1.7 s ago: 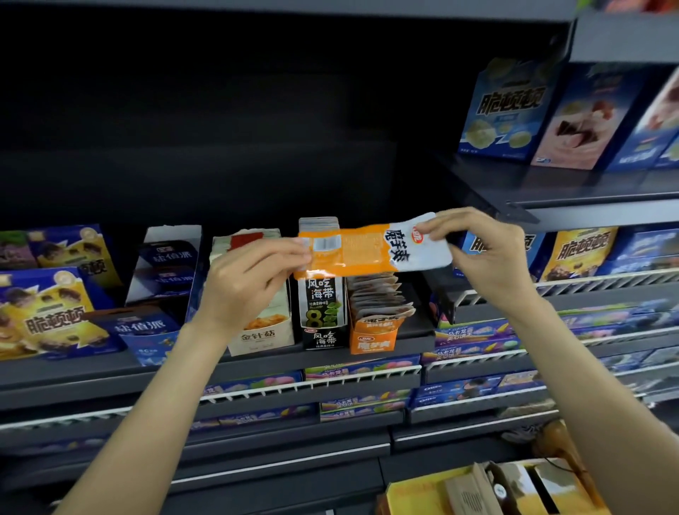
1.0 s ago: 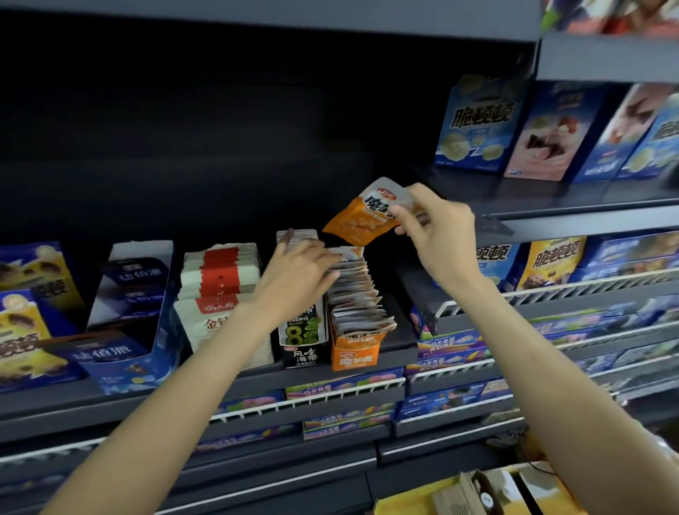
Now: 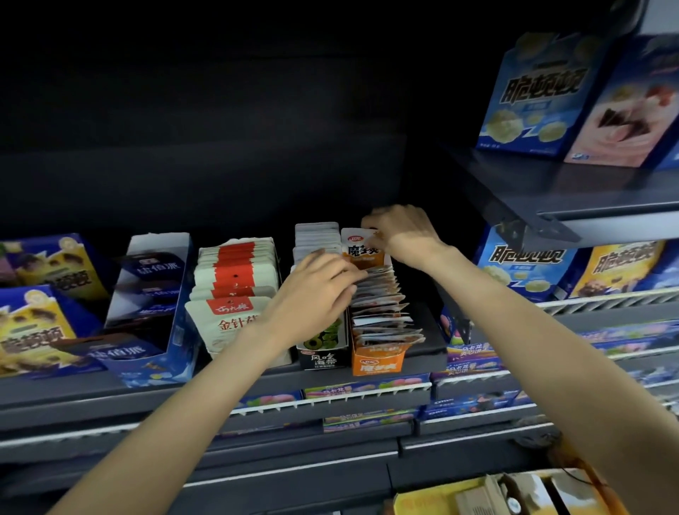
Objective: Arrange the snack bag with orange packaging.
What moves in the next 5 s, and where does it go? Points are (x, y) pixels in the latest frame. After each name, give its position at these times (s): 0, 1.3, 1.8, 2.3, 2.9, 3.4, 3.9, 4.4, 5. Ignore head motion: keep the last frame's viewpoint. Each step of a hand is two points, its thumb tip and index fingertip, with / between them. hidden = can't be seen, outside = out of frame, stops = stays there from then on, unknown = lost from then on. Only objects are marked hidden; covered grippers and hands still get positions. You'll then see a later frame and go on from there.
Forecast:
orange and white snack packet: hidden hidden hidden (368, 245) (387, 221) (405, 226) (410, 224) (368, 273) (377, 275)
left hand: (354, 284)/(361, 271) (364, 292)/(362, 274) (367, 291)/(363, 270) (364, 291)/(358, 270) (344, 246)/(356, 228) (345, 241)/(354, 223) (366, 242)/(353, 212) (300, 287)/(302, 288) (307, 284)/(301, 286)
right hand: (365, 234)/(360, 223) (357, 240)/(359, 236) (373, 264)/(367, 254) (372, 229)/(377, 228) (416, 217)/(420, 209) (435, 203)/(434, 202) (450, 201)/(453, 194) (436, 249)/(424, 251) (440, 259)/(431, 255)

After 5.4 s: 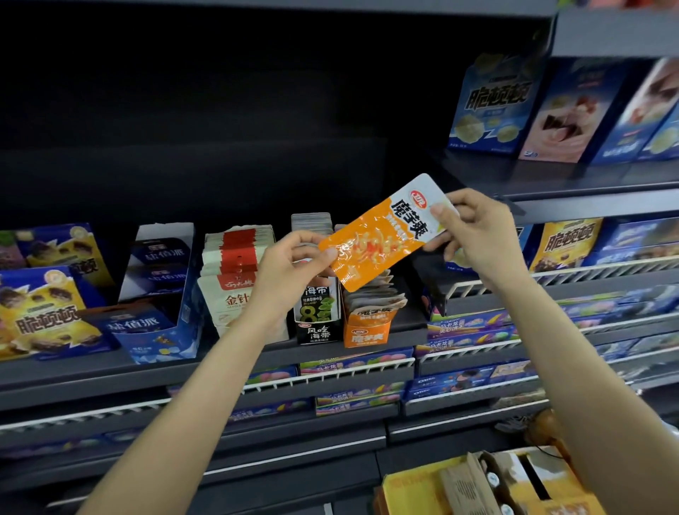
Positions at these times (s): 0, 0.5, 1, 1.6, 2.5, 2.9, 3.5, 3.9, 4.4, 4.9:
orange and white snack packet: (384, 233) (384, 195) (358, 225) (352, 236) hidden hidden hidden hidden hidden hidden
orange and white snack packet: hidden hidden hidden hidden (362, 232) (366, 214) (398, 200) (400, 208) (399, 211) (386, 222)
left hand: (333, 250)/(329, 242) (342, 252)/(343, 237) (343, 260)/(351, 257) (342, 253)/(348, 252) (354, 214)/(353, 209) (340, 201)/(342, 172) (344, 245)/(350, 230) (349, 221)/(347, 214) (344, 218)/(345, 204) (343, 180)/(379, 215)
right hand: (434, 204)/(431, 206) (421, 179)/(418, 175) (375, 202)/(372, 194) (358, 235)/(358, 211) (379, 237)/(379, 208) (378, 214)/(384, 207) (407, 209)/(418, 194) (411, 215)/(421, 213) (411, 214)/(419, 217) (420, 230)/(415, 227)

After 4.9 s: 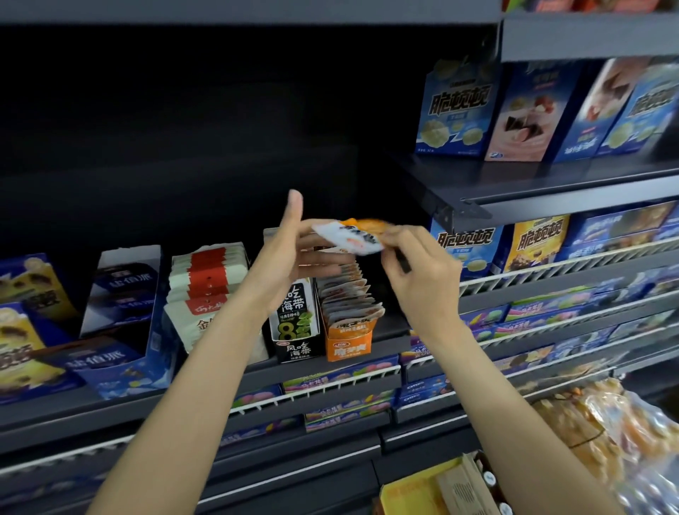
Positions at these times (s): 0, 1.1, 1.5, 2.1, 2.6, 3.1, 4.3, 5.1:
orange and white snack packet: (354, 235) (365, 249) (335, 226) (328, 220) (331, 249) (329, 250) (334, 249) hidden
left hand: (305, 196)/(348, 228) (277, 218)/(318, 233) (313, 215)/(311, 198) (309, 216)/(310, 207) (318, 241)/(314, 222) (344, 274)/(338, 249) (340, 279)/(341, 255) (331, 255)/(332, 253)
right hand: (391, 240)/(385, 237) (406, 255)/(401, 249) (374, 263)/(369, 263) (350, 244)/(355, 243) (348, 243)/(352, 217) (331, 254)/(329, 244) (342, 241)/(344, 223) (355, 256)/(346, 255)

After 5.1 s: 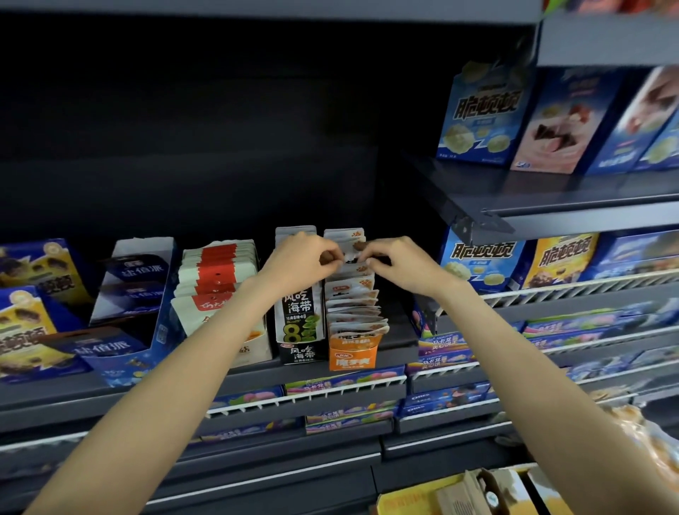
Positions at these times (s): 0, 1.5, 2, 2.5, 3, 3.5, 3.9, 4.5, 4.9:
orange and white snack packet: hidden (368, 223) (391, 215) (369, 236) (385, 257) (384, 256) (409, 229) (355, 235) (346, 250)
left hand: (341, 258)/(343, 256) (321, 246)/(329, 229) (353, 244)/(342, 230) (331, 238)/(347, 228) (345, 256)/(344, 229) (344, 256)/(341, 226) (340, 231)/(358, 245) (329, 234)/(339, 227) (328, 245)/(338, 225)
right hand: (367, 260)/(357, 259) (398, 207)/(399, 206) (438, 208)/(438, 199) (417, 239)/(410, 235) (420, 273)/(423, 265) (439, 274)/(423, 248) (433, 219)/(445, 221) (376, 210)/(368, 206) (346, 236)/(357, 233)

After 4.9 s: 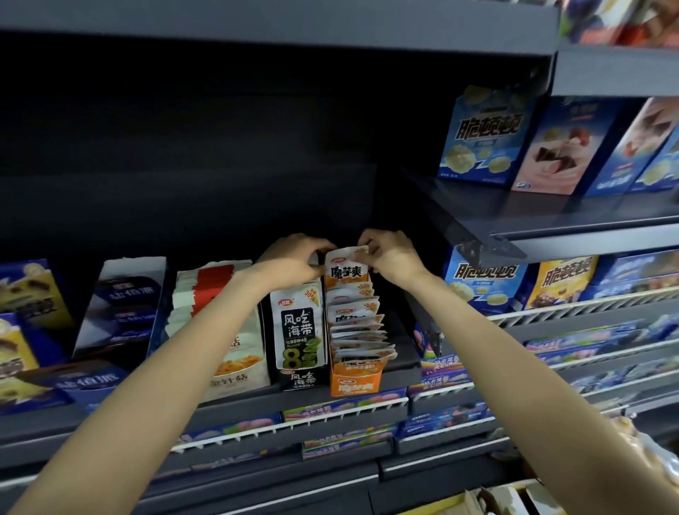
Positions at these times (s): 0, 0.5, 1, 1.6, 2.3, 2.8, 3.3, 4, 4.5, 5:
orange and white snack packet: hidden hidden hidden hidden (354, 293) (361, 262) (357, 258) (387, 272) (402, 311) (396, 308)
left hand: (329, 265)/(339, 244) (331, 250)/(338, 245) (330, 249)/(333, 244) (340, 256)/(336, 245) (342, 260)/(356, 246) (330, 267)/(333, 253) (349, 293)/(351, 290) (348, 283)/(352, 284) (346, 295)/(346, 296) (342, 284)/(347, 289)
right hand: (347, 255)/(358, 253) (352, 261)/(360, 254) (347, 259)/(359, 255) (365, 267)/(361, 263) (364, 287)/(365, 295) (391, 240)/(386, 239) (377, 243)/(382, 232) (429, 274)/(427, 263) (458, 312)/(442, 320) (454, 309)/(440, 307)

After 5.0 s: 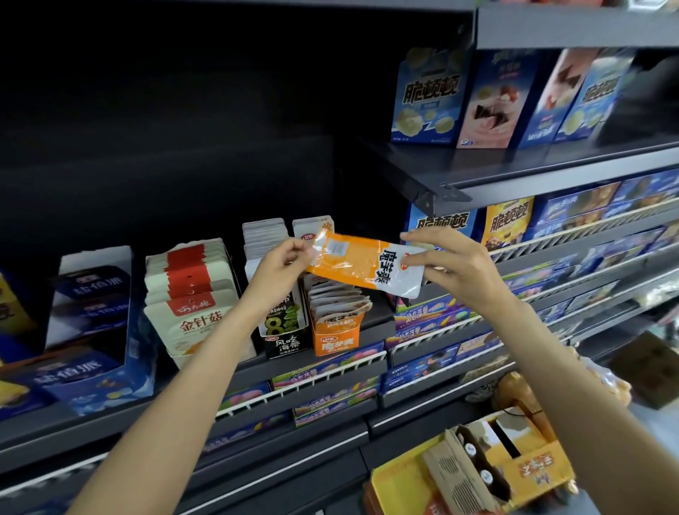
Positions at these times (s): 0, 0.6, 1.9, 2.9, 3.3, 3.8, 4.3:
orange and white snack packet: (366, 262) (372, 236) (338, 232) (322, 250) (320, 255) (320, 255) hidden
left hand: (313, 248)/(319, 253) (318, 251)/(319, 244) (313, 263)/(309, 228) (320, 257)/(324, 244) (332, 273)/(324, 241) (333, 279)/(325, 238) (317, 244)/(313, 235)
right hand: (417, 256)/(404, 257) (410, 239)/(408, 231) (372, 208)/(360, 203) (323, 233)/(322, 225) (341, 270)/(333, 262) (341, 273)/(342, 267) (374, 182)/(375, 183)

